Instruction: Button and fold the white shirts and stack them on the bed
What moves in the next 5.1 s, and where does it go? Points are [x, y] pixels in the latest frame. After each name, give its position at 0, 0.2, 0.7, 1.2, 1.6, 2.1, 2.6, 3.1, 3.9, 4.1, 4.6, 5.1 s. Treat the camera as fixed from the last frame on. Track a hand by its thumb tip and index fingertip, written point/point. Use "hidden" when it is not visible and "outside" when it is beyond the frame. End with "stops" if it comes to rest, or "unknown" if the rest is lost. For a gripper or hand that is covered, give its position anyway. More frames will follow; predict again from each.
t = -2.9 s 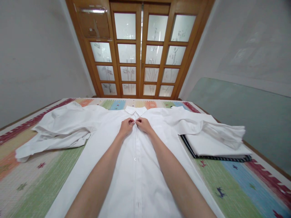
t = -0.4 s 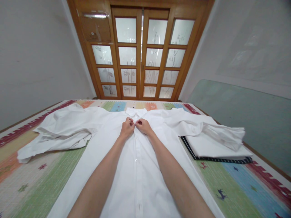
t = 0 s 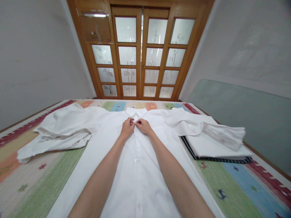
left hand: [133, 124]/[134, 121] [133, 124]/[134, 122] [131, 125]/[134, 122] [131, 127]/[133, 123] [132, 125]/[133, 122] [133, 126]/[133, 122] [134, 126]/[134, 122] [133, 126]/[133, 122] [132, 136]/[134, 130] [132, 138]/[135, 132] [134, 141]/[137, 139] [134, 140]/[134, 140]
right hand: [136, 124]/[136, 125] [136, 124]/[136, 125] [137, 124]/[135, 121] [136, 125]/[135, 121] [135, 124]/[134, 120] [135, 121]/[135, 117] [135, 120]/[135, 116] [137, 125]/[137, 120] [137, 140]/[137, 131] [137, 144]/[136, 133] [136, 140]/[137, 140] [137, 137]/[136, 140]

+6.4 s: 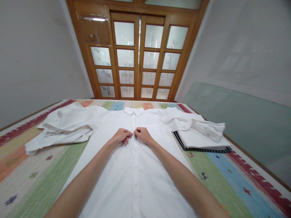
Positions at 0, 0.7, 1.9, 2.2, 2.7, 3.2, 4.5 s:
white button-up shirt: [135, 150] [134, 150] [134, 149] [134, 149] [134, 149] [135, 150] [135, 158]
left hand: [133, 134]/[131, 137] [134, 134]/[133, 134] [134, 136]/[133, 137] [135, 135]/[132, 137] [135, 135]/[132, 137] [131, 135]/[131, 137] outside/[137, 185]
right hand: [135, 133]/[135, 136] [135, 134]/[133, 136] [136, 133]/[134, 136] [135, 134]/[134, 136] [134, 135]/[134, 136] [135, 135]/[135, 136] [139, 187]/[132, 175]

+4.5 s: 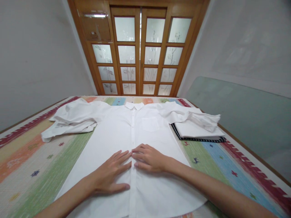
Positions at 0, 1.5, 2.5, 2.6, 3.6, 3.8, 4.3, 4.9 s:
left hand: [127, 190]/[134, 166] [120, 154]/[119, 154] [85, 162]/[91, 150] [87, 159]/[90, 151] [133, 142]/[133, 143] [133, 142]/[132, 143] [132, 141]/[133, 143] [133, 141]/[134, 140]
right hand: [136, 166]/[131, 158] [136, 140]/[135, 142] [136, 141]/[134, 142] [136, 141]/[133, 142] [136, 141]/[133, 140] [136, 141]/[133, 140] [135, 141]/[133, 140] [136, 141]/[135, 137]

